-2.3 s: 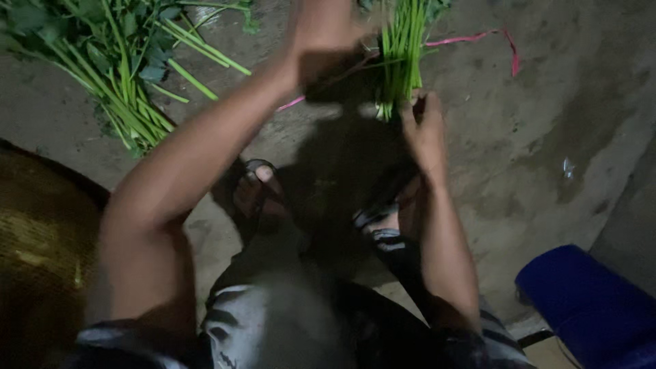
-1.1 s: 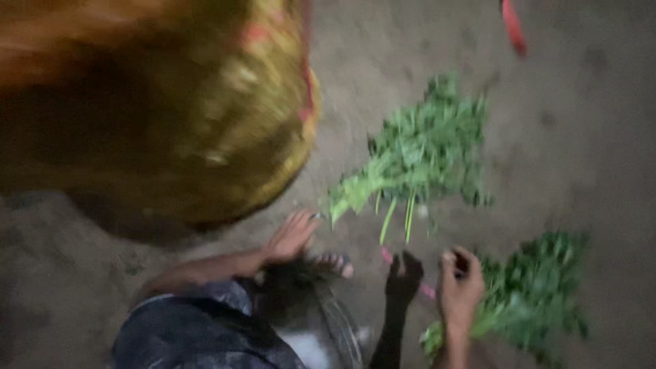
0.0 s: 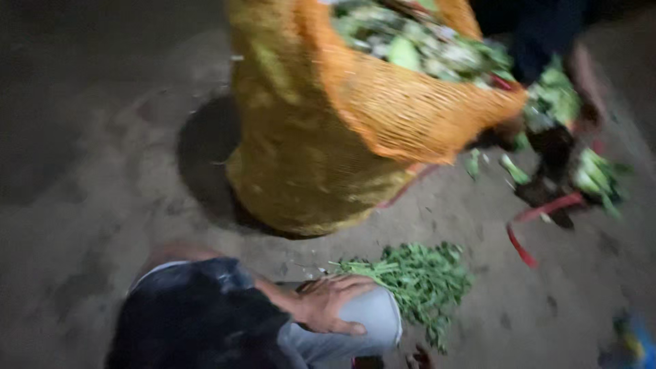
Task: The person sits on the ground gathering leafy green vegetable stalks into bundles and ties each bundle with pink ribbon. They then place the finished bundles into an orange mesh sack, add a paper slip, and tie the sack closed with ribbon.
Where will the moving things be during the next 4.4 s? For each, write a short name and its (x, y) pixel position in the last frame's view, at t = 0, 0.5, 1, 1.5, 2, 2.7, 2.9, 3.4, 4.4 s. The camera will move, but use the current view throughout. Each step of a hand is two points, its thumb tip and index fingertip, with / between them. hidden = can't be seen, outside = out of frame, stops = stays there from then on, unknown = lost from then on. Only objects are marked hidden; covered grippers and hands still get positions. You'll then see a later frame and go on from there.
orange mesh sack of vegetable scraps: (348, 108) (348, 108) (348, 108) (348, 108) (347, 116) (343, 105) (347, 106) (358, 88) (359, 75)
orange paper banknote: hidden hidden outside outside outside outside outside outside (493, 301)
left hand: (360, 335)/(373, 286) (360, 348)/(364, 303) (268, 281)/(254, 275) (322, 73)/(288, 43) (297, 75)/(275, 52) (286, 82)/(266, 61) (290, 93)/(271, 72) (296, 87)/(280, 68) (376, 80)/(408, 61)
right hand: (398, 335)/(411, 325) outside outside (481, 125)/(458, 139) (459, 134)/(463, 132) (364, 59)/(393, 56) (366, 58)/(388, 65) (378, 46)/(384, 46) (426, 362)/(440, 329)

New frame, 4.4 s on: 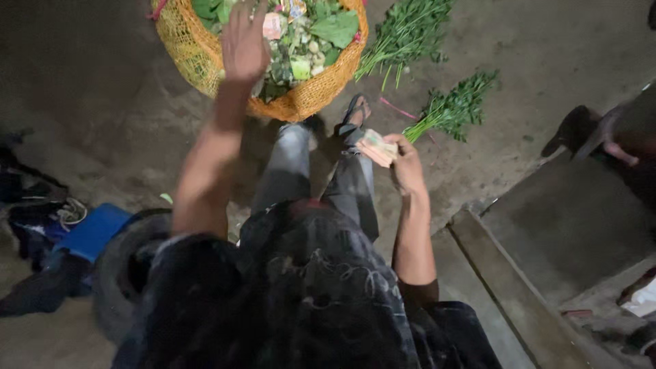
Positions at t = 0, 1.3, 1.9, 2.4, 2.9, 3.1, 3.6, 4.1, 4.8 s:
orange mesh sack of vegetable scraps: (261, 51) (339, 50) (360, 69) (360, 69) (360, 69) (360, 69) (360, 69) (290, 58) (263, 21)
orange paper banknote: (377, 148) (633, 198) outside hidden hidden hidden hidden hidden hidden
orange paper banknote: (271, 27) (579, 202) outside hidden hidden hidden hidden hidden hidden
left hand: (269, 36)/outside (352, 94)/(341, 105) (309, 155)/(300, 165) (284, 167)/(277, 183) (278, 196)/(272, 209) (278, 198)/(272, 210) (268, 206)/(261, 211) (224, 69)/(204, 73) (152, 34)/(142, 31)
right hand: (381, 152)/(380, 140) (620, 192)/(626, 181) outside unknown

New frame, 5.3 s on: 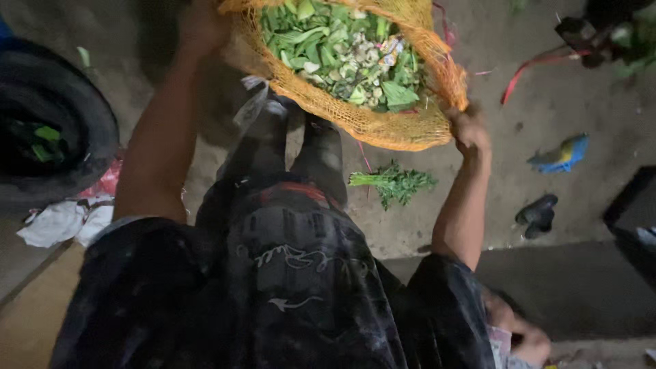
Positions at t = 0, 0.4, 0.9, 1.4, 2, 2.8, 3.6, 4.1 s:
orange mesh sack of vegetable scraps: (348, 67) (341, 69) (345, 61) (342, 30) (342, 24) (339, 25) (354, 23) (348, 26)
pink ribbon sack tie: hidden (472, 116) (536, 108) (384, 55) (369, 54) (350, 53) (348, 72) (344, 73)
left hand: (238, 14)/outside (263, 86)/(255, 84) (248, 25)/(245, 22) (292, 33)/(291, 18) (329, 11)/(331, 27) (322, 5)/outside (298, 45)/(299, 39) (290, 39)/(289, 30)
right hand: (451, 105)/(451, 97) (398, 142)/(405, 138) (445, 108)/(471, 95) (357, 39)/(374, 36) (313, 13)/(300, 13) outside (308, 25)/(314, 7) (293, 34)/(301, 17)

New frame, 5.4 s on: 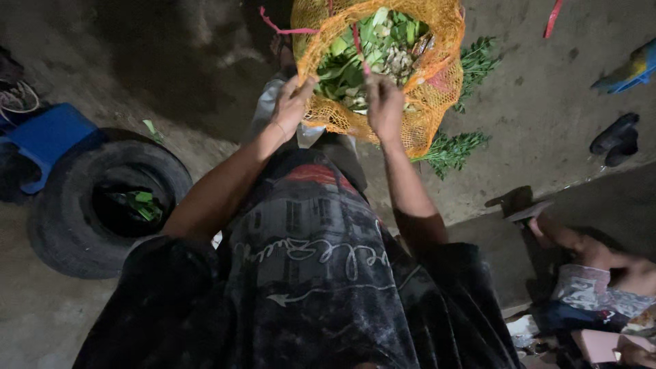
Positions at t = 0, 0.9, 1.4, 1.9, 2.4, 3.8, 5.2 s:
orange mesh sack of vegetable scraps: (377, 70) (377, 64) (376, 73) (374, 69) (358, 63) outside (292, 26)
pink ribbon sack tie: (361, 53) (373, 88) (368, 87) (378, 94) (338, 61) (281, 12) hidden
left hand: (314, 78)/(319, 76) (328, 98)/(328, 83) (327, 118)/(322, 88) (317, 96)/(317, 90) (281, 80)/(279, 76) outside unknown
right hand: (363, 79)/(359, 84) (332, 82)/(325, 76) (313, 76)/(311, 85) (317, 66)/(317, 86) (289, 84)/(287, 78) outside (332, 8)/outside

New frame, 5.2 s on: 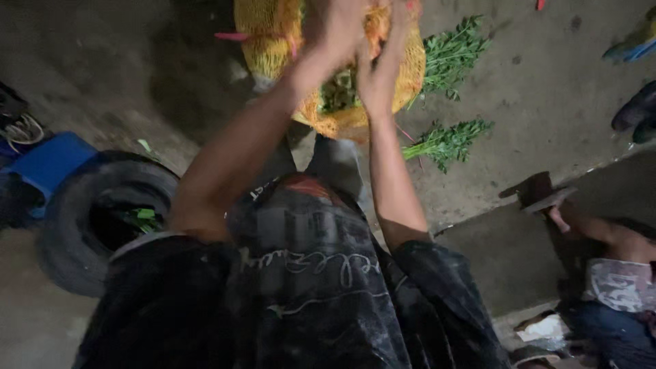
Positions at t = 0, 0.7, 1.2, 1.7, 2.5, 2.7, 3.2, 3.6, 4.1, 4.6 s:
orange mesh sack of vegetable scraps: (330, 59) (337, 97) (339, 89) (337, 92) (329, 93) (331, 95) (328, 97) (329, 93) (323, 99) (317, 52)
pink ribbon sack tie: hidden (358, 125) (345, 111) (357, 98) (345, 98) (346, 97) (344, 103) (343, 125) (344, 156) (257, 39)
right hand: (366, 41)/(378, 22) (368, 153)/(366, 158) (362, 119)/(363, 117) (349, 143)/(345, 130) (345, 142)/(338, 129) (342, 144)/(339, 130) (345, 136)/(342, 137) (348, 125)/(354, 128) (338, 164)/(333, 152) outside

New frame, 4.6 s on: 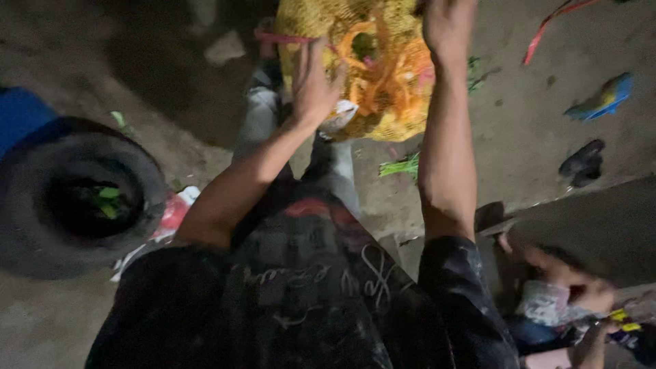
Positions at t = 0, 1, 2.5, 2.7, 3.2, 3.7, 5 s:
orange mesh sack of vegetable scraps: (359, 67) (366, 66) (368, 88) (348, 81) (359, 87) (349, 89) (356, 87)
pink ribbon sack tie: (302, 41) (340, 58) (412, 121) (381, 83) (402, 89) hidden hidden
left hand: (347, 64)/(328, 34) (347, 88)/(350, 75) (386, 157)/(401, 143) (389, 112)/(393, 103) (369, 124)/(366, 91) (385, 116)/(379, 115) (369, 119)/(371, 107)
right hand: outside/(425, 1) (360, 69)/(351, 71) (461, 141)/(446, 151) (446, 72)/(443, 78) (423, 93)/(431, 92) (331, 148)/(335, 141) unknown

